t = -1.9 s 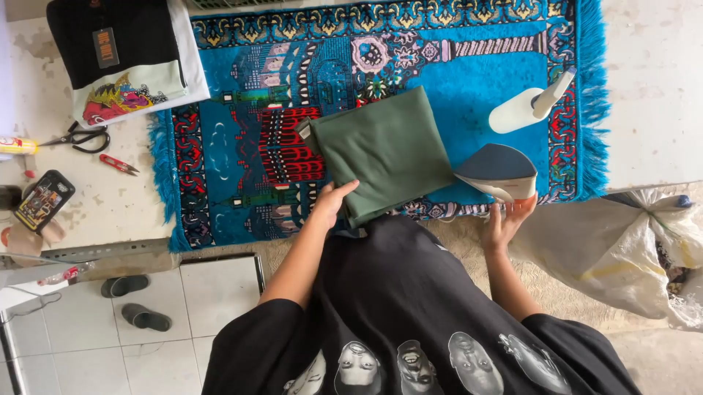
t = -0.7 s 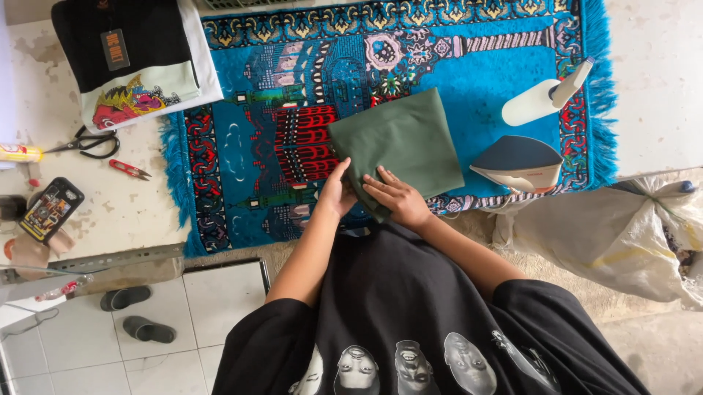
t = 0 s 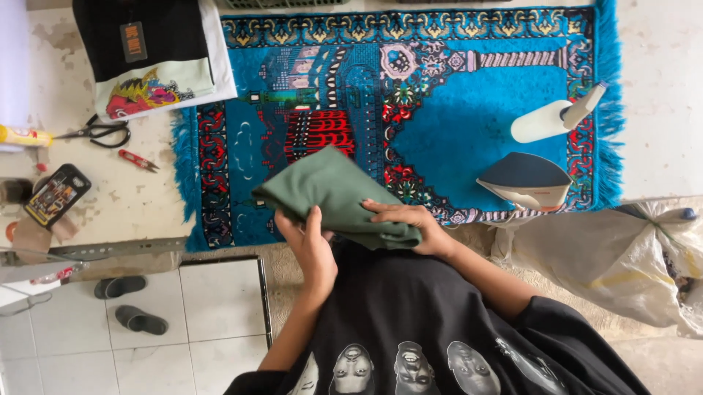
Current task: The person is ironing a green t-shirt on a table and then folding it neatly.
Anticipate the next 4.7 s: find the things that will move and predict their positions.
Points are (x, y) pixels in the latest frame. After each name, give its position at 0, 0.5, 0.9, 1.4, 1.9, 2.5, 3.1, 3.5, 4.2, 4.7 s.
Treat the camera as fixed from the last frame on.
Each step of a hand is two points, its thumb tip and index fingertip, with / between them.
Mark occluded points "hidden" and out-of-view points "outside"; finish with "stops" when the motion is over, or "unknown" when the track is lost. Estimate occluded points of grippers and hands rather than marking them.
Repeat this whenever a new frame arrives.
folded green t-shirt: (335, 200) (379, 163) (377, 164) (392, 165) stops
white spray bottle: (552, 118) (552, 118) (552, 118) (552, 118) (552, 118) (552, 118) (552, 118) (552, 118) (552, 118) (567, 114)
left hand: (317, 203)/(289, 199) (338, 142)/(335, 138) (334, 191)/(313, 180) (364, 213)/(355, 213) (365, 220)/(358, 220) (363, 221)/(356, 218) (382, 204)/(386, 182) (407, 148)/(401, 149) (383, 227)/(377, 203) (370, 234)/(359, 229)
right hand: (379, 241)/(371, 220) (425, 150)/(442, 143) (408, 198)/(427, 192) (435, 190)/(446, 187) (359, 177)/(366, 157) (414, 181)/(414, 178) (433, 216)/(434, 215) (485, 269)/(483, 267) (585, 154)/(634, 112) (576, 109)/(599, 82)

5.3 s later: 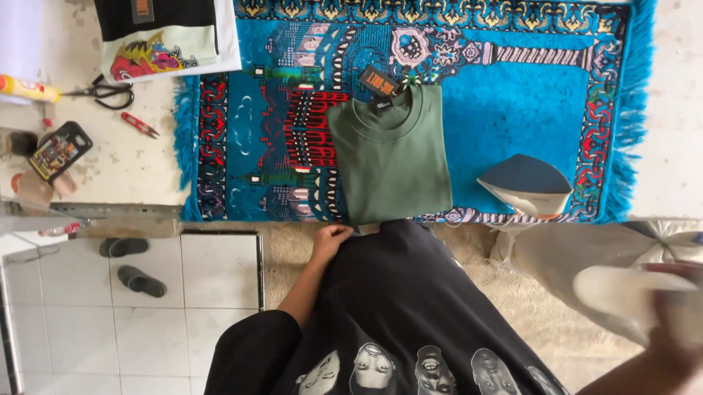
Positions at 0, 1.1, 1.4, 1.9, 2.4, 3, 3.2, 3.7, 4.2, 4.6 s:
white spray bottle: (635, 294) (383, 276) (382, 272) (397, 271) (403, 268) (417, 299) (402, 299) (370, 275) (388, 284) (407, 301)
left hand: (354, 228)/(350, 226) (254, 255)/(253, 255) (257, 254)/(256, 254) (251, 264)/(252, 264) (260, 255)/(260, 256) (266, 254)/(264, 254) (266, 250)/(264, 251) (260, 252)/(258, 252) (256, 256)/(255, 256) (261, 250)/(259, 252)
right hand: (652, 293)/(652, 278) (367, 272)/(373, 264) (363, 265)/(370, 256) (385, 264)/(388, 259) (393, 259)/(401, 252) (407, 290)/(415, 287) (387, 291)/(397, 282) (355, 266)/(367, 259) (375, 280)/(382, 269) (400, 294)/(405, 289)

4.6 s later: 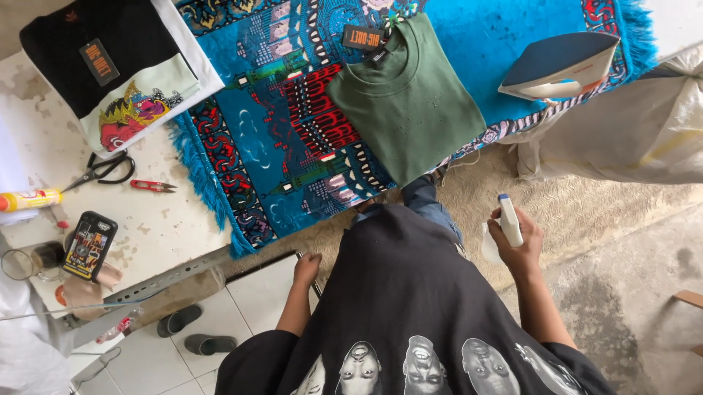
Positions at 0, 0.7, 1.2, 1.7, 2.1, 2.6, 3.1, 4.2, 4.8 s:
white iron with orange handle: (561, 70) (561, 70) (561, 70) (561, 70) (561, 70) (561, 70) (557, 66) (390, 138) (353, 107)
white spray bottle: (502, 228) (465, 222) (507, 206) (544, 194) (652, 42) (637, 19) (630, 24) stops
left hand: (323, 254)/(320, 258) (318, 258)/(316, 259) (327, 253)/(325, 255) (365, 232)/(363, 236) (388, 223)/(390, 225) (402, 232)/(401, 234) (384, 199)/(377, 201) (409, 205)/(401, 180) (405, 204)/(406, 179)
right hand: (492, 224)/(495, 217) (450, 219)/(451, 209) (491, 205)/(495, 197) (537, 210)/(538, 193) (665, 30)/(679, 29) (636, 34)/(668, 0) (539, 105)/(585, 68) (395, 155)/(404, 133) (355, 115)/(362, 95)

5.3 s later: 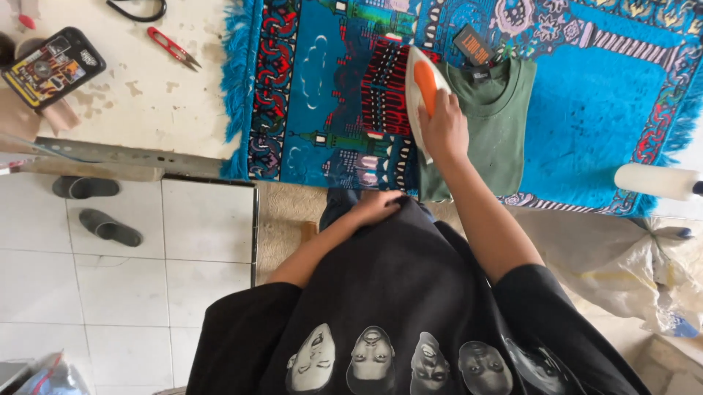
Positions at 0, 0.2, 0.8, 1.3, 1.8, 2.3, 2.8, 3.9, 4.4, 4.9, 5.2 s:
white iron with orange handle: (429, 103) (430, 105) (435, 109) (443, 166) (434, 113) (439, 146) (440, 153) (445, 138) (449, 115) (444, 95) (438, 131)
left hand: (400, 205)/(406, 191) (360, 178)/(366, 174) (322, 136)/(310, 107) stops
right hand: (420, 110)/(438, 97) (418, 113)/(435, 103) (425, 117)/(442, 107) (436, 182)/(454, 171) (422, 122)/(441, 111) (428, 163)/(447, 154) (429, 171)/(445, 159) (434, 148)/(452, 138) (440, 120)/(460, 109) (436, 95)/(457, 85) (427, 138)/(449, 123)

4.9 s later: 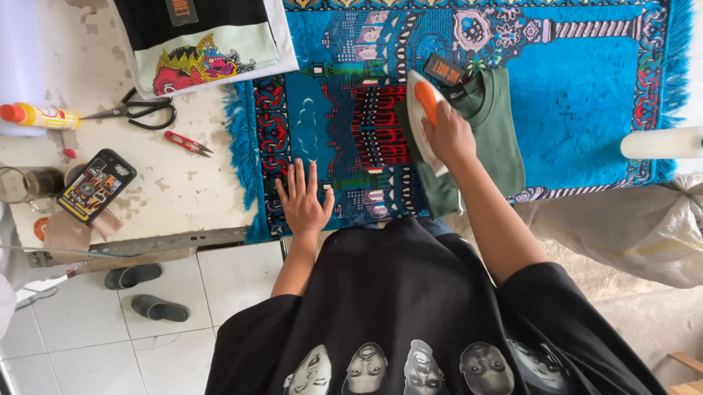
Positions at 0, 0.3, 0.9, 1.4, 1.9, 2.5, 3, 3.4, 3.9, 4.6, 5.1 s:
white iron with orange handle: (431, 120) (433, 154) (436, 169) (447, 141) (430, 117) (463, 137) (491, 144) (474, 156) (499, 107) (506, 129) (494, 166)
left hand: (330, 187)/(314, 162) (330, 186)/(315, 161) (330, 187)/(315, 161) (331, 187)/(315, 161) (331, 187)/(315, 160) (331, 187)/(316, 160) (331, 187)/(316, 161) (332, 188)/(317, 160) (330, 187)/(315, 160) (330, 185)/(315, 160) (454, 224)/(461, 197)
right hand: (423, 122)/(440, 108) (425, 162)/(442, 144) (428, 176)/(443, 162) (443, 150)/(462, 135) (425, 121)/(441, 108) (459, 143)/(477, 134) (491, 145)/(510, 144) (471, 156)/(489, 159) (505, 96)/(518, 105) (518, 118)/(526, 124) (496, 171)/(510, 167)

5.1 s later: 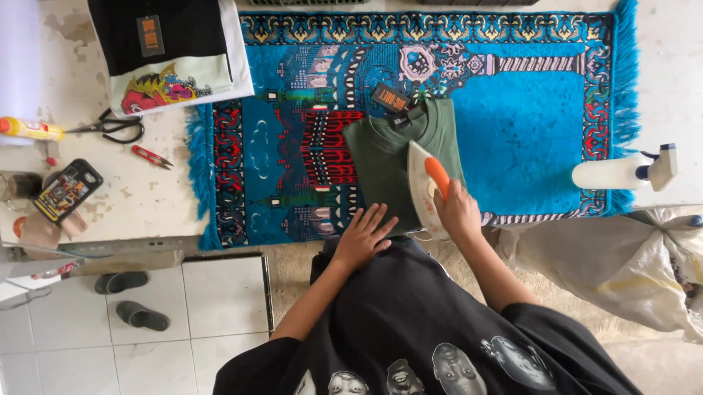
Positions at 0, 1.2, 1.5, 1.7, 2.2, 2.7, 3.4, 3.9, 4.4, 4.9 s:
white iron with orange handle: (433, 189) (460, 145) (464, 161) (470, 217) (462, 138) (466, 218) (470, 193) (465, 164) (466, 183) (466, 185)
left hand: (392, 243)/(398, 218) (385, 243)/(379, 216) (384, 242)/(383, 215) (389, 250)/(399, 227) (388, 253)/(400, 229) (387, 255)/(391, 223) (384, 253)/(379, 219) stops
right hand: (434, 194)/(449, 191) (462, 137)/(475, 137) (462, 158)/(476, 155) (471, 222)/(483, 220) (464, 128)/(473, 127) (467, 223)/(476, 225) (474, 201)/(485, 191) (469, 167)/(478, 157) (471, 187)/(482, 177) (468, 192)/(478, 183)

